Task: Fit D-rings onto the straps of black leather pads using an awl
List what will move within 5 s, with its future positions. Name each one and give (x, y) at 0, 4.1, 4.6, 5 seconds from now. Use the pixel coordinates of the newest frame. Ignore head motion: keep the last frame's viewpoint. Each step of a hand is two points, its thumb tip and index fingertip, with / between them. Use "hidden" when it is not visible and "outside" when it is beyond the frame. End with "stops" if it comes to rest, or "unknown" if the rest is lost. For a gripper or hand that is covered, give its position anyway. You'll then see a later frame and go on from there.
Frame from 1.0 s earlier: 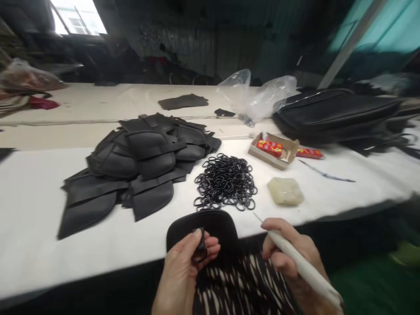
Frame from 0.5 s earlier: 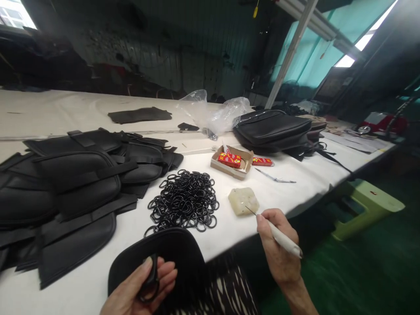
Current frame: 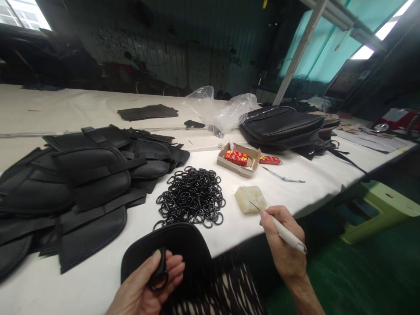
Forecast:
black leather pad with strap: (92, 234) (92, 234) (105, 234) (67, 252)

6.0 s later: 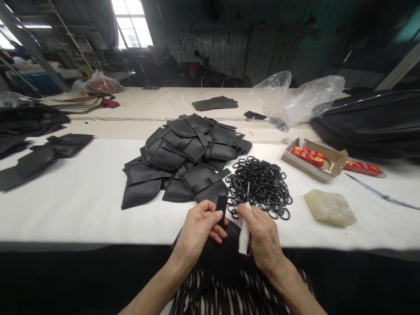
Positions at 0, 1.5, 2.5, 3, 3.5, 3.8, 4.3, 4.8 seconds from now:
white-handled awl: (245, 226) (266, 225) (266, 236) (262, 237) (261, 249) (258, 253) (267, 254) (269, 237)
black leather pad with strap: (217, 249) (219, 251) (216, 253) (216, 255) (223, 261) (225, 261) (239, 260) (239, 246)
black D-ring: hidden (241, 214) (233, 232) (232, 232) (227, 220) (227, 228) (237, 233) hidden
left hand: (227, 211)/(216, 214) (228, 220)/(235, 220) (224, 230)/(231, 234) (223, 234)/(230, 237) (224, 222)/(227, 221) (229, 227)/(234, 229) (234, 241)/(241, 244) (228, 232)/(226, 248)
right hand: (243, 216)/(234, 215) (247, 216)/(245, 214) (236, 229)/(244, 228) (235, 229)/(246, 231) (238, 228)/(242, 228) (237, 234)/(241, 232) (243, 237)/(249, 237) (248, 220)/(253, 221)

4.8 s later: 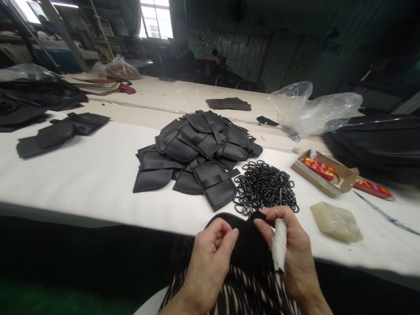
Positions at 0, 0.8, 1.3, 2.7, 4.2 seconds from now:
white-handled awl: (280, 238) (267, 294) (261, 268) (267, 267) (258, 256)
black leather pad with strap: (247, 243) (234, 232) (234, 235) (237, 239) (239, 220)
left hand: (239, 227)/(235, 243) (244, 235)/(254, 239) (244, 238)/(257, 244) (251, 245)/(253, 265) (245, 224)/(252, 231)
right hand: (260, 219)/(265, 221) (256, 268)/(249, 267) (249, 246)/(247, 246) (252, 245)/(255, 248) (255, 237)/(254, 235)

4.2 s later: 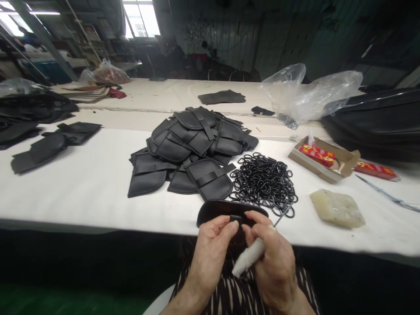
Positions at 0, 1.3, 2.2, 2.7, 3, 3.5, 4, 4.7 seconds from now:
white-handled awl: (253, 252) (248, 242) (247, 241) (247, 240) (247, 240) (246, 238) (266, 242) (258, 244)
black leather pad with strap: (232, 217) (231, 214) (232, 216) (232, 214) (233, 214) (233, 212) (228, 219) (229, 232)
black D-ring: hidden hidden hidden hidden hidden hidden (232, 247) (231, 257)
left hand: (239, 220)/(247, 227) (240, 223)/(247, 231) (242, 221)/(244, 234) (238, 216)/(238, 238) (238, 217)/(239, 238) (242, 219)/(245, 233) (235, 220)/(241, 236) (233, 231)/(239, 245)
right hand: (250, 233)/(247, 231) (245, 223)/(244, 227) (246, 224)/(242, 231) (245, 223)/(242, 229) (245, 222)/(242, 228) (247, 220)/(243, 227) (261, 221)/(259, 223) (253, 227)/(254, 233)

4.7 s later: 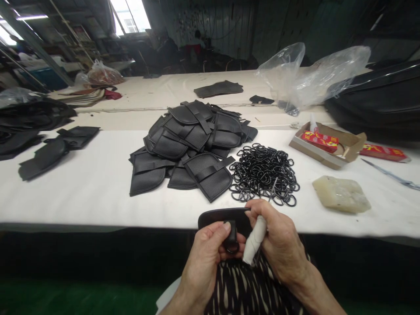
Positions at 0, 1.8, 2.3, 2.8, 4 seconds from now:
white-handled awl: (257, 234) (292, 255) (418, 249) (392, 230) (315, 248)
black leather pad with strap: (228, 224) hidden (244, 201) (246, 201) (251, 204)
black D-ring: (232, 248) hidden (245, 220) (248, 219) (253, 221)
right hand: (252, 218)/(253, 223) (262, 259)/(274, 241) (378, 215)/(371, 222) (363, 204)/(359, 210) (277, 223)/(273, 225)

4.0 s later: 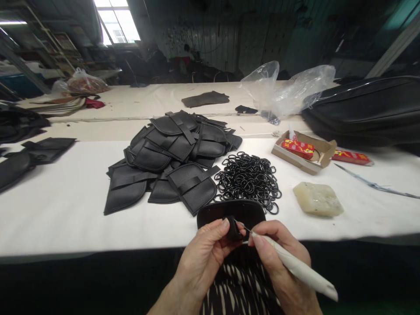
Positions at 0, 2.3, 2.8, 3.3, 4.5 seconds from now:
white-handled awl: (292, 262) hidden hidden (289, 260) (236, 221)
black leather pad with strap: (231, 219) (218, 230) (70, 157) outside outside
black leather pad with strap: (194, 186) (194, 186) (194, 186) (195, 191) (194, 215)
black D-ring: (234, 236) (212, 261) (47, 163) hidden hidden
left hand: (232, 219)/(239, 224) (209, 235)/(216, 243) (45, 175)/(68, 164) (203, 184)/(207, 180) (195, 197)/(195, 197)

